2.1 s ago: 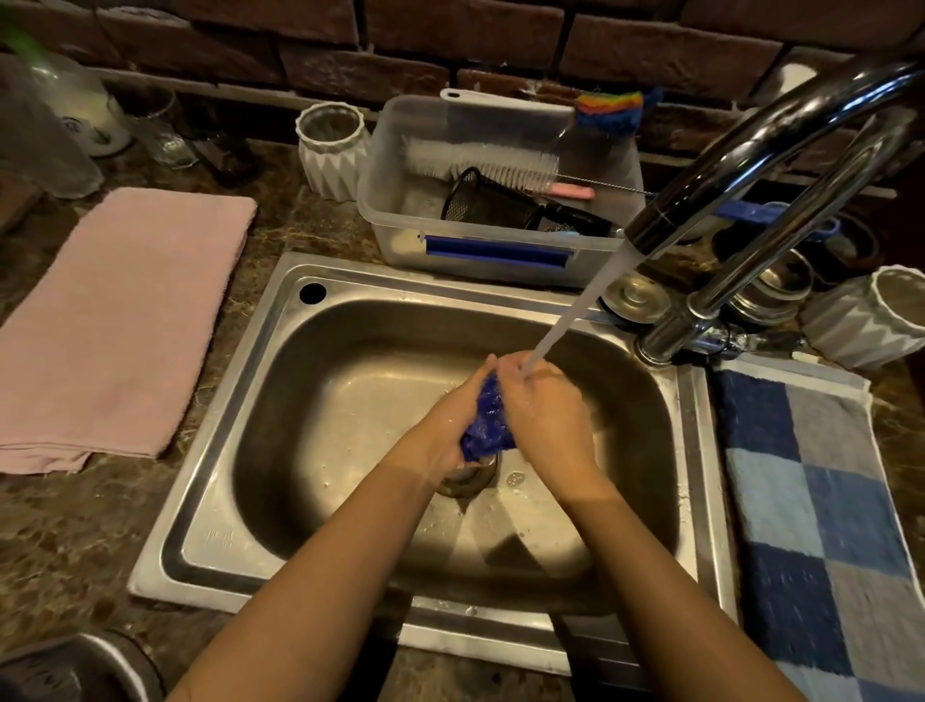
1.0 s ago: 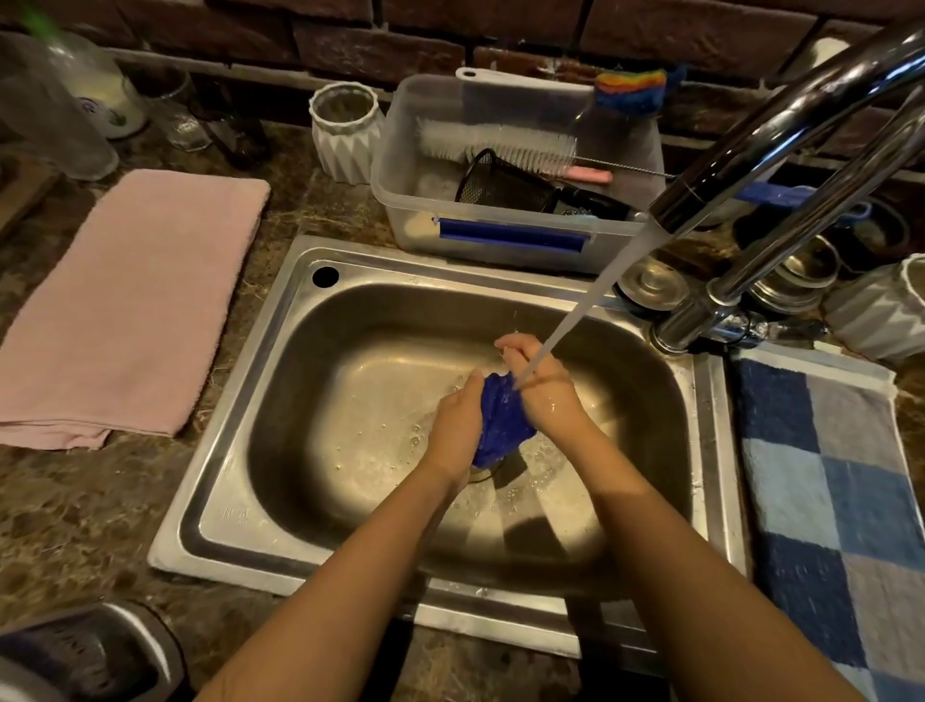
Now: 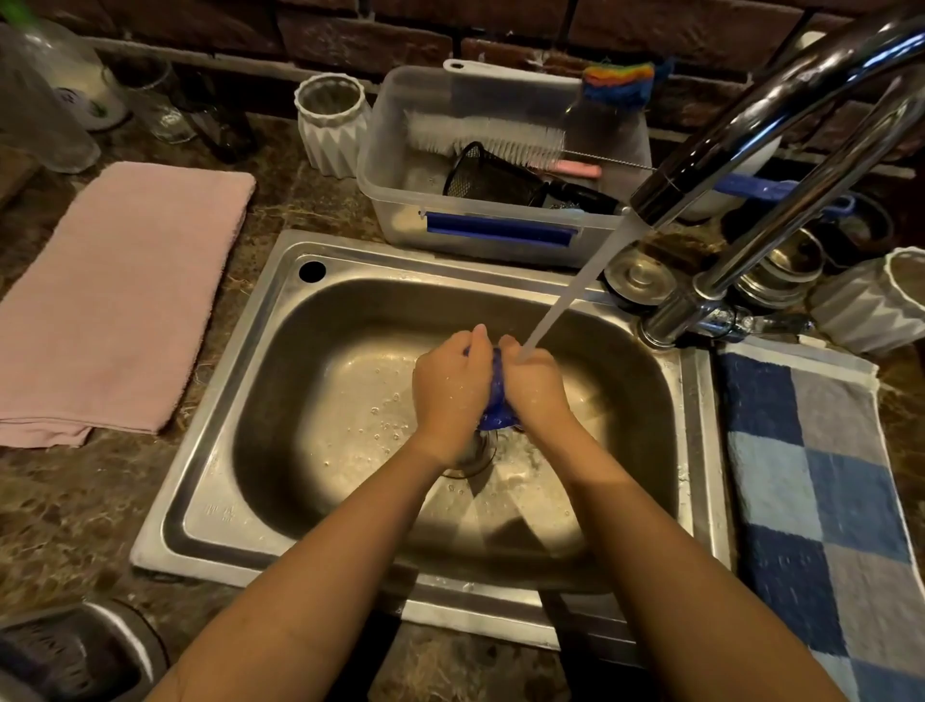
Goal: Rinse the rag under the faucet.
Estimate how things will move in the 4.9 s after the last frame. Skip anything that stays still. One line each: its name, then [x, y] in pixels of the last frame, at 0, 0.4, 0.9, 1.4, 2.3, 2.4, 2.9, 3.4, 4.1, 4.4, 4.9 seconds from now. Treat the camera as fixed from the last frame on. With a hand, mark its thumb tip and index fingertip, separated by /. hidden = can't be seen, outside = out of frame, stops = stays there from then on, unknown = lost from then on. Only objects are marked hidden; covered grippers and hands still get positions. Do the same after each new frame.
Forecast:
blue rag: [497, 397] [480, 392] [501, 407] [506, 415] [507, 376] [509, 369] [498, 391] [495, 381] [494, 400] [512, 402] [522, 422]
left hand: [475, 322]/[493, 359] [447, 338]/[480, 357] [463, 371]/[463, 380] [484, 371]/[484, 365] [465, 357]/[448, 318] [481, 360]/[500, 355] [488, 320]/[511, 339] [456, 315]/[494, 350] [485, 323]/[508, 363] [494, 335]/[523, 357] [509, 357]/[535, 380]
right hand: [502, 332]/[490, 353] [498, 360]/[487, 366] [518, 356]/[508, 356] [480, 388]/[511, 347] [562, 330]/[533, 338] [560, 307]/[538, 312] [506, 331]/[504, 351] [511, 349]/[502, 357] [520, 347]/[491, 376] [534, 326]/[505, 352] [534, 317]/[513, 352]

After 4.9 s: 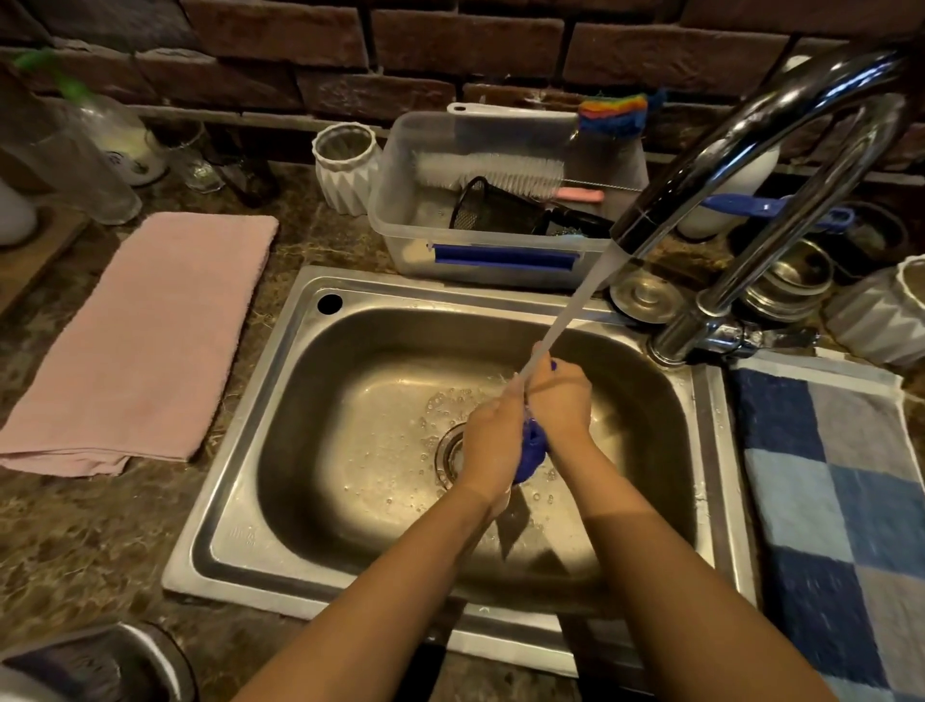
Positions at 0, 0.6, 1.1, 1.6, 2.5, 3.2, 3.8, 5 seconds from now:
blue rag: [532, 443] [520, 424] [523, 444] [506, 412] [513, 424] [514, 417] [501, 431] [520, 463]
left hand: [517, 379]/[543, 401] [506, 362]/[531, 371] [510, 380]/[540, 401] [477, 352]/[512, 370] [495, 355]/[525, 376] [499, 368]/[521, 384] [513, 362]/[536, 386] [515, 345]/[547, 366]
right hand: [540, 340]/[521, 375] [517, 333]/[512, 361] [532, 329]/[516, 375] [484, 427]/[486, 364] [534, 372]/[521, 362] [534, 353]/[513, 373] [514, 344]/[505, 373] [517, 337]/[507, 364]

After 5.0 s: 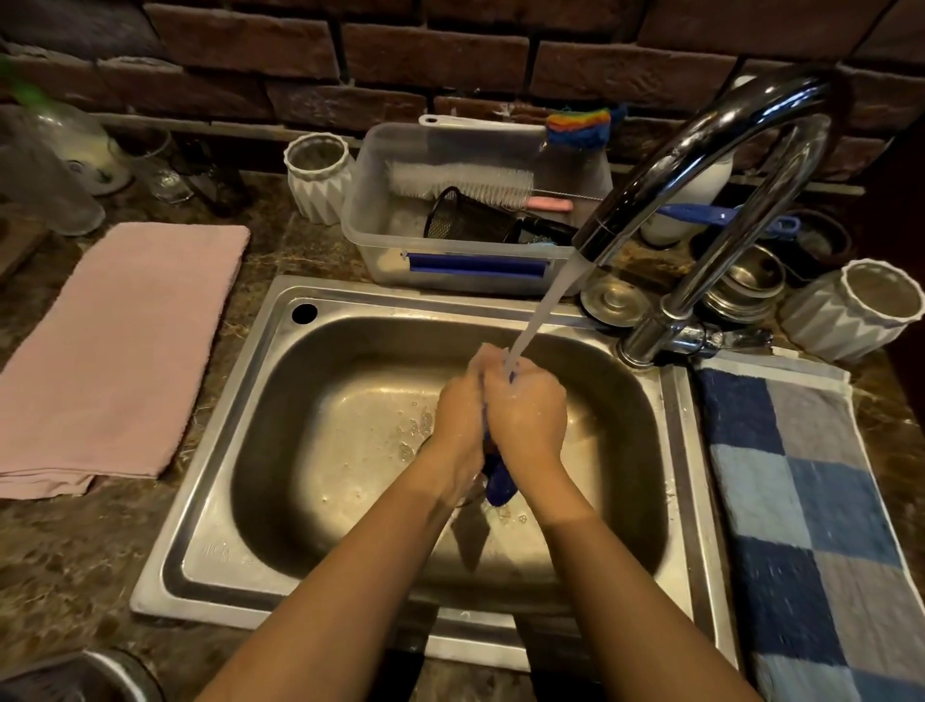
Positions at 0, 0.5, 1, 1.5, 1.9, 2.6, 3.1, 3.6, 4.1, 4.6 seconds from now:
blue rag: [497, 466] [509, 435] [504, 415] [498, 417] [501, 440] [477, 420] [484, 425] [494, 434] [481, 404] [483, 436]
left hand: [490, 350]/[521, 370] [501, 359]/[483, 361] [471, 353]/[474, 368] [457, 330]/[478, 360] [485, 371]/[514, 389] [471, 360]/[484, 368] [472, 359]/[501, 381] [468, 375]/[499, 390] [475, 360]/[495, 372] [490, 384]/[505, 396]
right hand: [491, 343]/[483, 369] [504, 337]/[492, 370] [493, 430]/[502, 390] [531, 356]/[512, 367] [516, 333]/[495, 358] [490, 418]/[488, 392] [509, 358]/[489, 368] [513, 349]/[496, 382] [519, 404]/[510, 380] [496, 329]/[489, 363]

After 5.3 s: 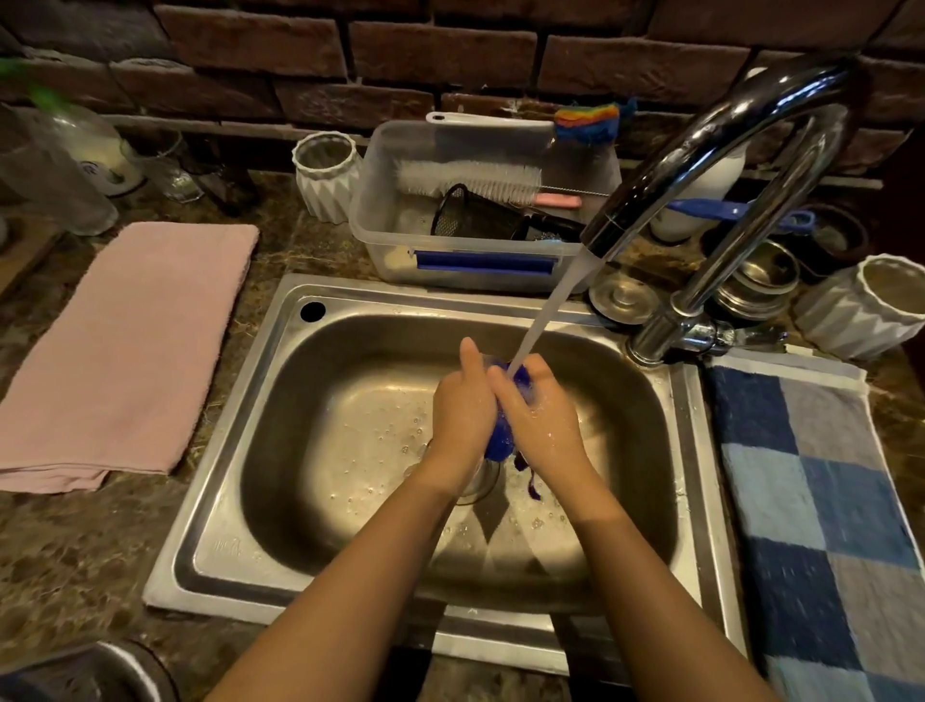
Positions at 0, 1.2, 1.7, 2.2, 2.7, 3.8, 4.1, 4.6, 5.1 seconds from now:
blue rag: [503, 421] [510, 386] [497, 415] [511, 410] [503, 402] [482, 396] [489, 401] [500, 419] [507, 426]
left hand: [461, 338]/[508, 362] [454, 373]/[476, 380] [478, 360]/[512, 372] [526, 402]/[506, 398] [460, 415]/[477, 394] [445, 346]/[457, 352] [458, 363]/[481, 371] [486, 354]/[506, 367] [501, 355]/[526, 363]
right hand: [491, 365]/[498, 364] [549, 335]/[550, 336] [503, 363]/[508, 365] [536, 326]/[508, 364] [537, 371]/[530, 371] [515, 395]/[517, 385] [525, 371]/[512, 380] [495, 351]/[488, 350] [518, 324]/[512, 352]

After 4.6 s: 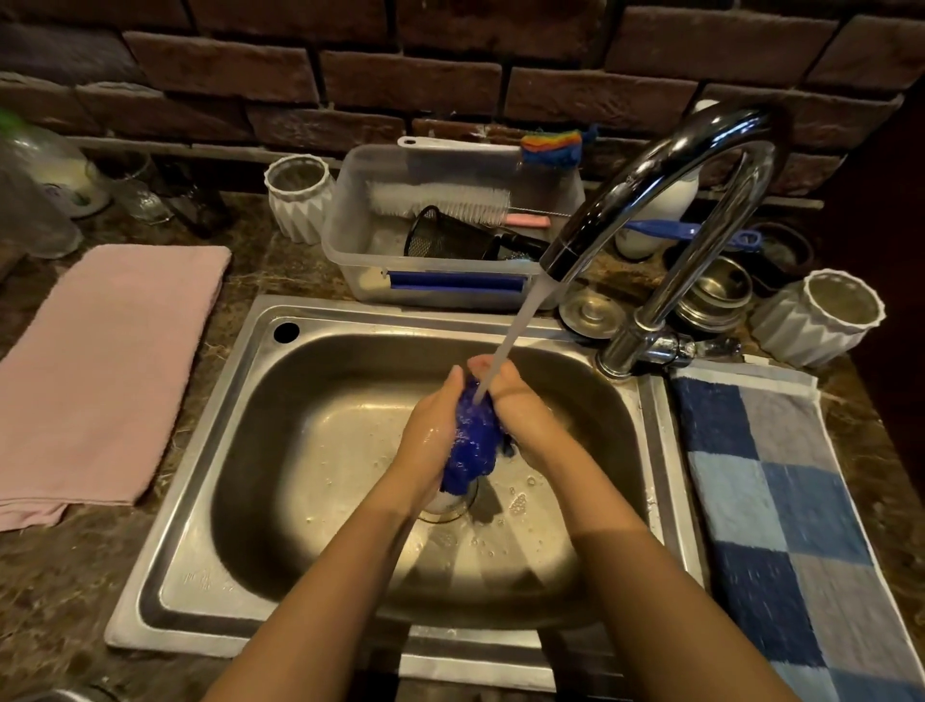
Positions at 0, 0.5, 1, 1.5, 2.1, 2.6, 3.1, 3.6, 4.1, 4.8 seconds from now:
blue rag: [474, 436] [481, 442] [472, 430] [474, 412] [479, 431] [463, 413] [486, 429] [478, 416] [449, 422] [477, 440]
left hand: [459, 372]/[479, 384] [473, 373]/[498, 380] [438, 346]/[476, 377] [428, 367]/[450, 386] [470, 377]/[495, 398] [452, 352]/[477, 391] [469, 384]/[490, 395] [420, 394]/[429, 385] [428, 384]/[437, 385] [474, 368]/[504, 379]
right hand: [467, 369]/[461, 367] [489, 343]/[484, 370] [468, 393]/[474, 381] [503, 394]/[494, 356] [485, 340]/[486, 359] [467, 409]/[472, 389] [503, 363]/[486, 383] [509, 404]/[504, 370] [469, 377]/[467, 392] [495, 358]/[467, 355]

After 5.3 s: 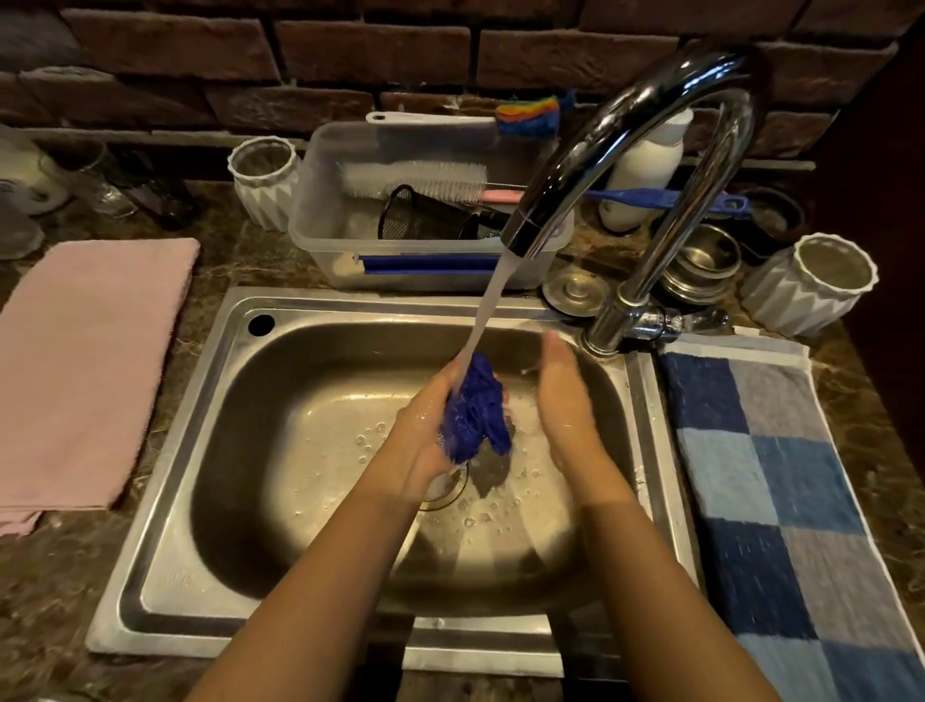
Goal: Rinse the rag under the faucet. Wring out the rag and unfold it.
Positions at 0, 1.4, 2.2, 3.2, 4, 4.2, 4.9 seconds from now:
blue rag: [474, 411] [449, 419] [444, 449] [431, 425] [444, 431] [444, 436] [437, 438]
left hand: [473, 359]/[487, 367] [439, 379]/[470, 389] [412, 376]/[453, 401] [413, 376]/[427, 384] [405, 379]/[435, 422] [409, 368]/[436, 421] [411, 361]/[423, 414]
right hand: [545, 334]/[532, 334] [431, 409]/[464, 355] [446, 397]/[441, 415] [441, 370]/[452, 370] [454, 366]/[437, 414] [452, 370]/[432, 419] [443, 374]/[427, 411]

